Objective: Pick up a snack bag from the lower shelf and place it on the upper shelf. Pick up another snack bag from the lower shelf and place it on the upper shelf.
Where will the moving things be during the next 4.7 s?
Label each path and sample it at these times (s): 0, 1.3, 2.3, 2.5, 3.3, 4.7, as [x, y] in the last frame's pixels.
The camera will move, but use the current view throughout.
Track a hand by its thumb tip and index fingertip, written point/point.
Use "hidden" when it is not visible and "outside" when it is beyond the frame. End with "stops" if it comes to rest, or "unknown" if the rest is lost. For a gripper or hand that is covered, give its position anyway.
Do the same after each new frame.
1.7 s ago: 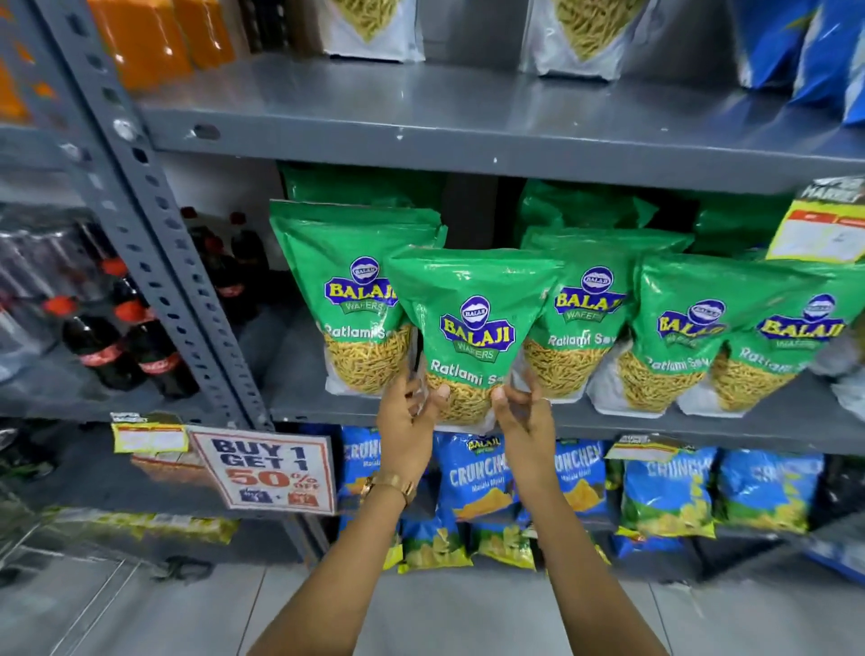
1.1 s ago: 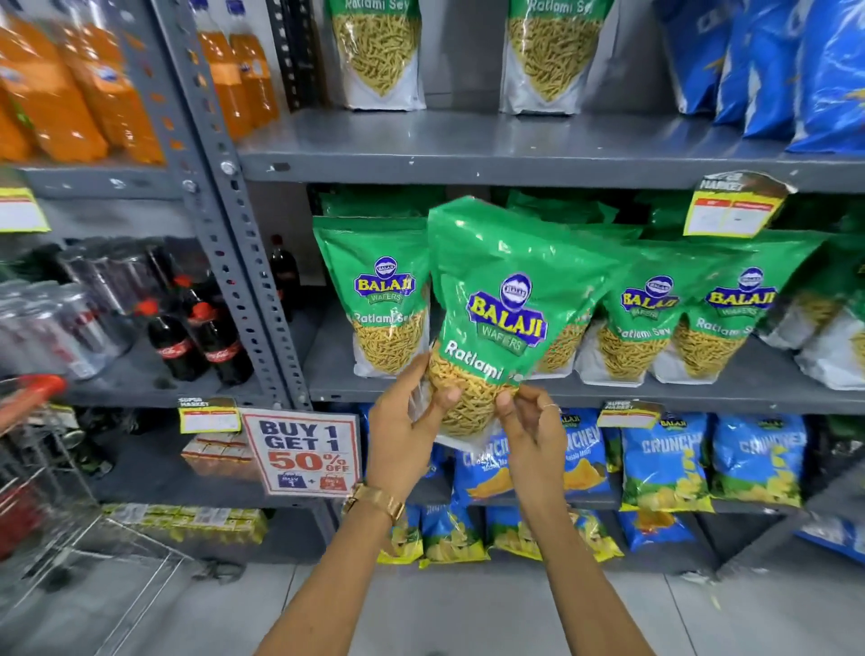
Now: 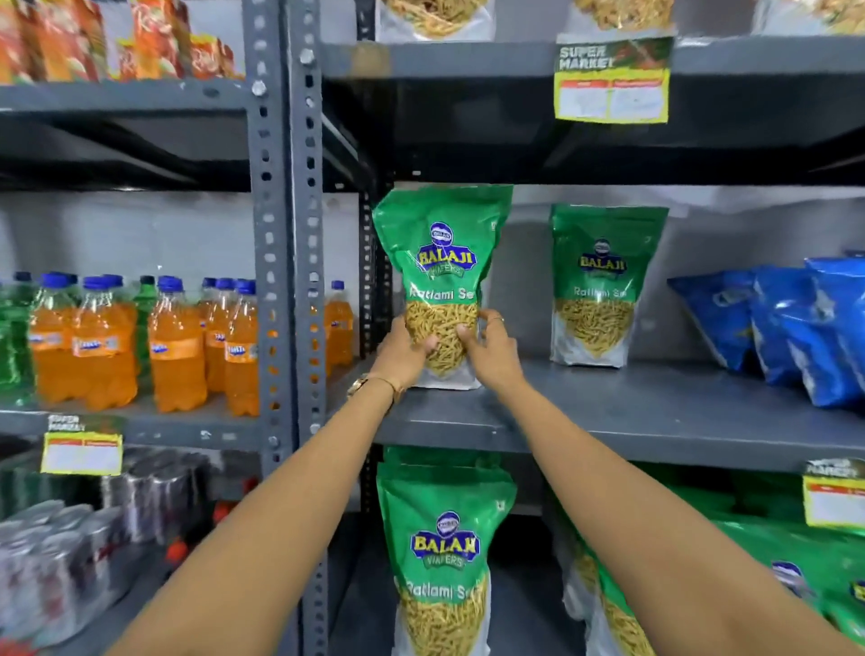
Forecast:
green Balaji Ratlami Sev bag: [443, 281] [449, 368] stops
green Balaji Ratlami Sev bag: [770, 575] [770, 575] [769, 600] [767, 608] outside [631, 288]
left hand: [439, 339]/[421, 319] [461, 334]/[422, 278] [775, 649]/[736, 612] outside/[731, 627] outside [659, 334]/[595, 325]
right hand: [455, 325]/[473, 315] [495, 324]/[499, 308] outside/[812, 635] outside/[813, 640] outside [640, 338]/[641, 320]

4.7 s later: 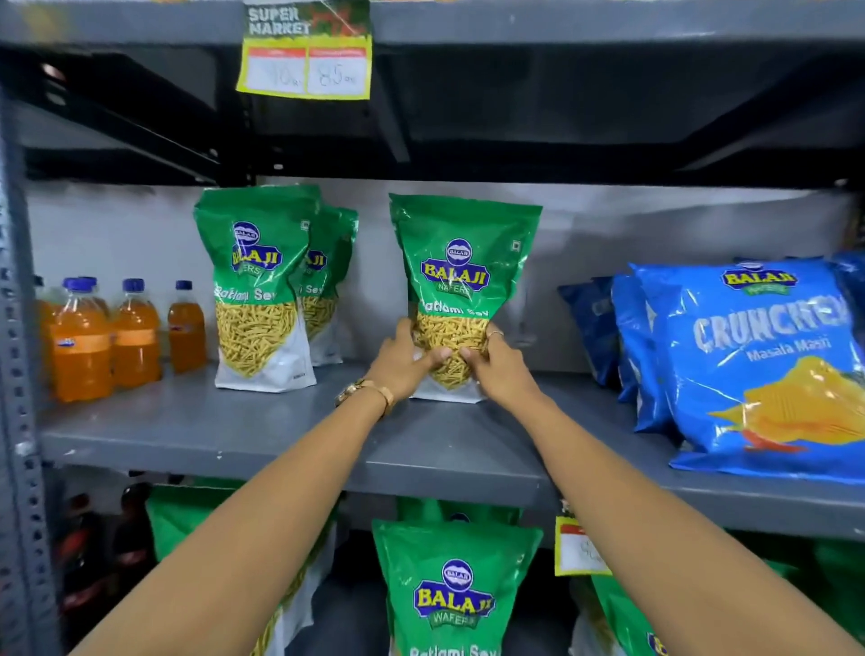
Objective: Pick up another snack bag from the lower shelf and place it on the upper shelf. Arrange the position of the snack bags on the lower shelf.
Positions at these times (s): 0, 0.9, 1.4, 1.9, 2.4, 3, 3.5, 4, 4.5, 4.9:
green Balaji Ratlami Sev bag: [456, 293] [443, 381] stops
green Balaji Ratlami Sev bag: [196, 530] [196, 530] [196, 530] [213, 589] [218, 586] [212, 597] stops
green Balaji Ratlami Sev bag: [453, 598] [453, 598] [453, 598] [453, 598] [453, 598] [453, 598] [453, 613] [430, 607] [441, 610] [444, 615]
left hand: [461, 346]/[419, 333] [241, 482]/[237, 457] [175, 565]/[225, 552] [183, 588]/[211, 590] [171, 615]/[217, 612] [137, 635]/[138, 593] outside/[394, 589] [416, 635]/[421, 620] [426, 633]/[417, 633] outside/[373, 603]
right hand: [459, 350]/[475, 329] [416, 507]/[404, 489] [348, 553]/[369, 541] [271, 571]/[262, 578] [230, 614]/[272, 601] [247, 651]/[317, 613] [452, 655]/[527, 626] outside/[452, 631] [454, 633]/[465, 630] [482, 650]/[508, 612]

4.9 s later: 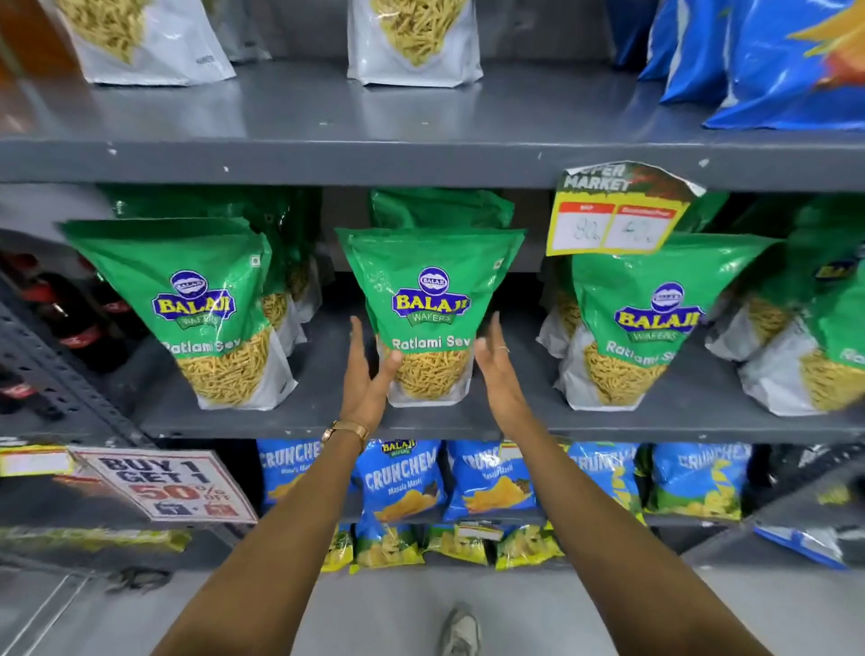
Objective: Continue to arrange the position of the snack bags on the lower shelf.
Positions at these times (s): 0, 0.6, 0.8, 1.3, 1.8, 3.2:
green Balaji Ratlami Sev bag: [649, 325] [649, 325] [622, 326] [617, 332] [608, 327] [658, 322]
green Balaji Ratlami Sev bag: [822, 349] [822, 349] [822, 349] [822, 349] [822, 349] [819, 329]
left hand: [409, 343]/[363, 314] [611, 375]/[548, 324] [633, 333]/[565, 305] [643, 321]/[589, 324] [616, 320]/[596, 327] [856, 323]/[778, 319]
right hand: [466, 333]/[489, 310] [689, 359]/[711, 338] [661, 333]/[676, 309] [663, 339]/[631, 330] [642, 334]/[626, 322] outside/[810, 323]

